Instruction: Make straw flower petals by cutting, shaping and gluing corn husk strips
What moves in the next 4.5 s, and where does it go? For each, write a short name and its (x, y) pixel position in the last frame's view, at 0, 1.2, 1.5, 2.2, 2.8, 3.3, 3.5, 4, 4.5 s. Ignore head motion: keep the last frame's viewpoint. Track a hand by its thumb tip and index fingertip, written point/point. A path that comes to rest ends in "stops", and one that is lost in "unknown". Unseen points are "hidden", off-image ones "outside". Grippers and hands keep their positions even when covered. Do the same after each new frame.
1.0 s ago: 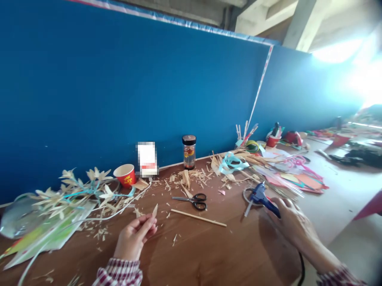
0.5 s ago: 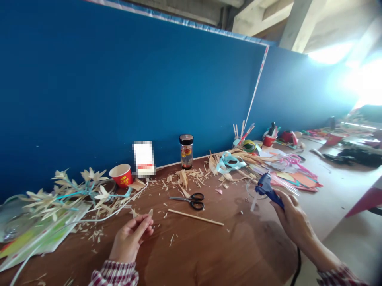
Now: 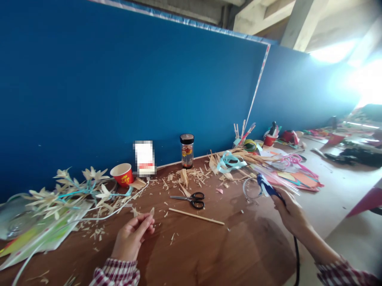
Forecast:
blue hot glue gun: (269, 189) (274, 184) (262, 185) (229, 189) (186, 193) (165, 200) (170, 198) (166, 213) (165, 217)
pointed corn husk petal piece: (152, 212) (153, 215) (159, 215) (159, 215) (149, 211) (144, 207) stops
coil of gray wire: (252, 188) (244, 183) (252, 192) stops
left hand: (153, 217)/(151, 215) (155, 217)/(153, 215) (160, 217)/(158, 216) (160, 220)/(159, 220) (150, 216)/(149, 217) (145, 213)/(144, 215) (144, 213)/(144, 218) (145, 213)/(144, 214) (145, 212)/(147, 215)
right hand: (274, 196)/(272, 188) (285, 195)/(280, 183) unknown

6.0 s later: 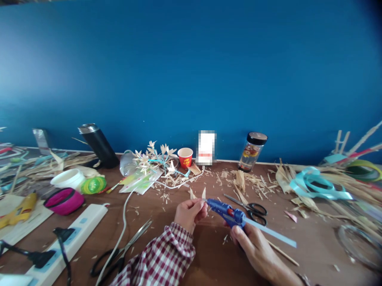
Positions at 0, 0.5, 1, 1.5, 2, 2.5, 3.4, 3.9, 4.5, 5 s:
blue hot glue gun: (229, 214) (229, 215) (231, 214) (231, 214) (230, 214) (230, 214) (366, 246) (361, 248) (369, 253) (369, 253)
pointed corn husk petal piece: (204, 195) (204, 194) (205, 194) (204, 194) (203, 194) (204, 193) (203, 194) (201, 193) (175, 183) (178, 184)
left hand: (206, 200)/(205, 202) (206, 200)/(205, 201) (206, 201)/(205, 202) (205, 201)/(205, 201) (205, 200)/(204, 200) (206, 199)/(204, 201) (204, 203)/(203, 200) (203, 202)/(203, 198) (176, 189)/(175, 189) (181, 191)/(179, 190)
right hand: (233, 228)/(230, 233) (233, 227)/(230, 232) (234, 225)/(233, 242) (234, 225)/(231, 242) (233, 225)/(232, 244) (235, 225)/(235, 244) (375, 263)/outside outside (217, 208)/(213, 212) (193, 190)/(193, 192)

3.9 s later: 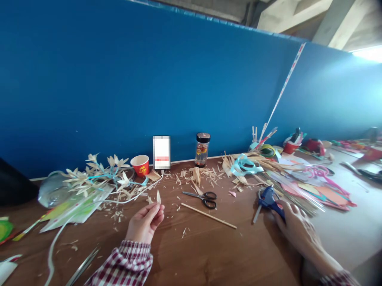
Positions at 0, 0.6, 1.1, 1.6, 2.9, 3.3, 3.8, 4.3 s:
pointed corn husk petal piece: (158, 198) (127, 197) (132, 196) (140, 200) (157, 202) stops
small corn husk petal: hidden hidden hidden (155, 197) (159, 206) stops
left hand: (160, 207)/(160, 203) (129, 203)/(127, 203) (135, 203)/(133, 202) (140, 205)/(139, 203) (158, 211)/(157, 211) stops
right hand: (276, 212)/(278, 204) (170, 207)/(168, 212) (151, 198)/(152, 200) (155, 193)/(156, 198) (161, 203)/(165, 206) stops

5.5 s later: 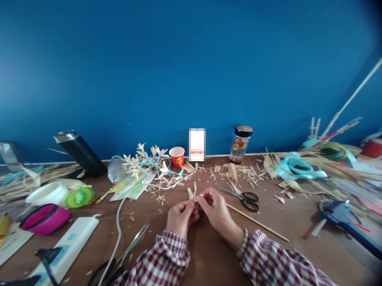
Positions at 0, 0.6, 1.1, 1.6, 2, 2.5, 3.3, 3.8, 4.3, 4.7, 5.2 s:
pointed corn husk petal piece: (195, 191) (195, 190) (195, 191) (196, 191) (195, 191) (195, 193) (207, 201) (225, 207) (224, 207) stops
small corn husk petal: (197, 198) (197, 197) (198, 195) (200, 195) (200, 194) (200, 194) (214, 202) (231, 209) (232, 210) (229, 210) (228, 212)
left hand: (197, 200)/(197, 203) (197, 201)/(196, 204) (199, 203)/(197, 205) (200, 202)/(198, 205) (199, 201)/(195, 202) (200, 202)/(196, 203) (211, 210)/(207, 211) (229, 215)/(224, 215) (227, 214)/(223, 216) (225, 214)/(221, 215) (225, 214)/(220, 216)
right hand: (199, 196)/(202, 200) (199, 196)/(198, 196) (200, 194)/(201, 192) (201, 192)/(202, 200) (198, 195)/(199, 202) (200, 194)/(200, 203) (215, 200)/(216, 209) (230, 203)/(233, 212) (228, 198)/(229, 210) (224, 195)/(227, 207) (223, 200)/(227, 210)

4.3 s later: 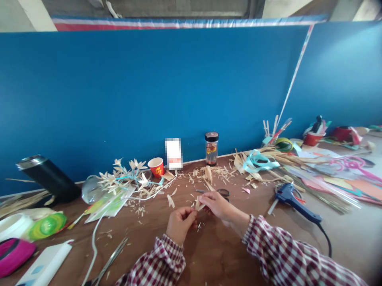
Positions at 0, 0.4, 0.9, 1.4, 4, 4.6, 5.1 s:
blue hot glue gun: (292, 199) (292, 199) (292, 199) (292, 199) hidden (205, 198) (201, 205)
pointed corn husk petal piece: (197, 206) (196, 207) (195, 207) (198, 206) (180, 197) (172, 192) (173, 193)
small corn husk petal: (202, 207) (199, 207) (198, 208) (202, 209) (176, 198) (168, 194) (170, 194)
left hand: (198, 211)/(197, 214) (197, 211)/(195, 214) (197, 211)/(195, 215) (200, 214)/(198, 217) (180, 202)/(178, 202) (174, 198)/(173, 201) (176, 197)/(174, 203)

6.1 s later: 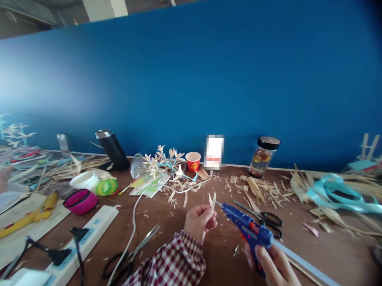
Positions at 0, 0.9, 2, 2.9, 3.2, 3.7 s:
blue hot glue gun: (249, 230) (237, 232) (245, 223) (243, 226) stops
left hand: (217, 207)/(213, 210) (209, 208)/(207, 206) (215, 203)/(213, 204) stops
right hand: (254, 246)/(251, 264) (245, 258)/(239, 245) (252, 234)/(247, 252) (251, 239)/(247, 258) stops

